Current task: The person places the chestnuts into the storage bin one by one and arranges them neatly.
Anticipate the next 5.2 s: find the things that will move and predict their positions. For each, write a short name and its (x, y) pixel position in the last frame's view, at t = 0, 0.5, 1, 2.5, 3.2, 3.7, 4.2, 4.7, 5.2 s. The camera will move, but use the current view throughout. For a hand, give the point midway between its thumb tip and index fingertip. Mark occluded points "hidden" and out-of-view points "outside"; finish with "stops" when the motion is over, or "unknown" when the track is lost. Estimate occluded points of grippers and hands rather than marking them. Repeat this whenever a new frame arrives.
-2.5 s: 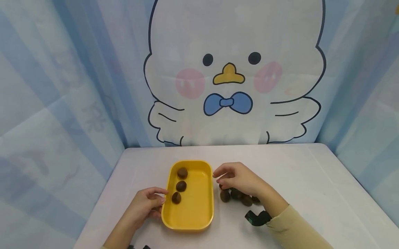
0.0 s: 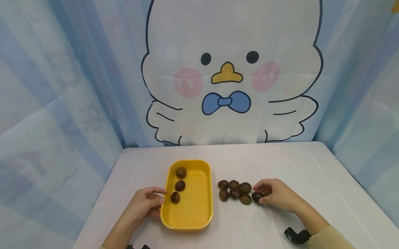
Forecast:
dark brown chestnut: (257, 198) (255, 193) (240, 186) (182, 182) (171, 194) (172, 201) (174, 201) stops
right hand: (257, 196) (255, 192) (239, 185) (182, 181) (171, 193) (174, 200) (175, 199) (176, 198) (177, 193)

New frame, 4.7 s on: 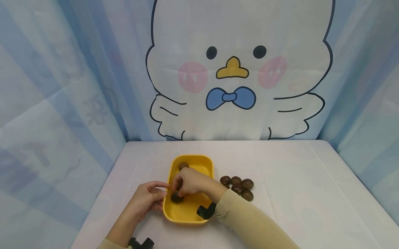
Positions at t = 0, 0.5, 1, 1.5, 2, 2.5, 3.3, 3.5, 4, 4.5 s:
right hand: (178, 193) (180, 188) (187, 179) (200, 174) (214, 173) (231, 173) (246, 180) (248, 181) (249, 188) (248, 192)

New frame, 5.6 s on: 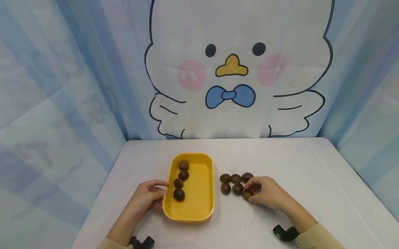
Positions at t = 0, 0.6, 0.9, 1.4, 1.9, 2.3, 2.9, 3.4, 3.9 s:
brown chestnut: (247, 195) (248, 193) (244, 188) (229, 183) (218, 180) (208, 178) (189, 184) (180, 194) (177, 204)
right hand: (247, 194) (248, 192) (244, 188) (230, 183) (218, 179) (208, 178) (189, 184) (182, 194) (179, 203)

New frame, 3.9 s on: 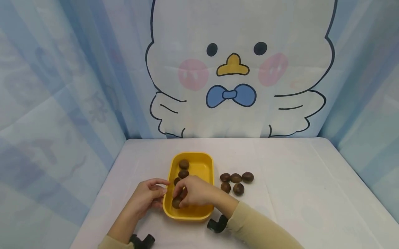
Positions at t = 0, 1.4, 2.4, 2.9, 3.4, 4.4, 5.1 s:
right hand: (179, 202) (180, 196) (200, 180) (217, 174) (232, 171) (249, 173) (247, 177)

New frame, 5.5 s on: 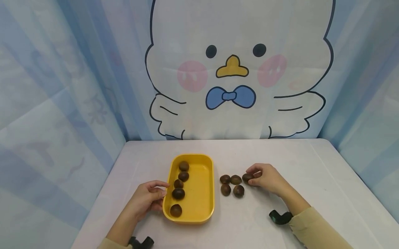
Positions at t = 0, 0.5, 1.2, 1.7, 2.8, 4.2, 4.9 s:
brown chestnut: (248, 178) (241, 175) (226, 169) (208, 164) (185, 164) (192, 169) (192, 169)
right hand: (248, 177) (242, 174) (226, 167) (208, 163) (187, 163) (191, 162) (197, 158)

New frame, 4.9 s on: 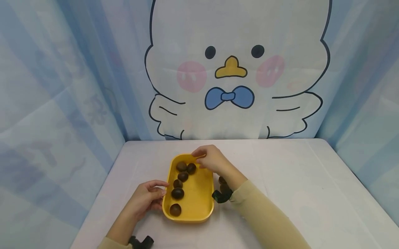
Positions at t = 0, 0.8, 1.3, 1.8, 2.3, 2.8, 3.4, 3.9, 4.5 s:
brown chestnut: (238, 190) (238, 190) (238, 190) (238, 190) (238, 190) (238, 190) (238, 192) (237, 186) (227, 179)
right hand: (196, 158) (210, 157) (224, 162) (234, 169) (237, 178) (237, 187) (236, 191) (236, 186) (226, 177)

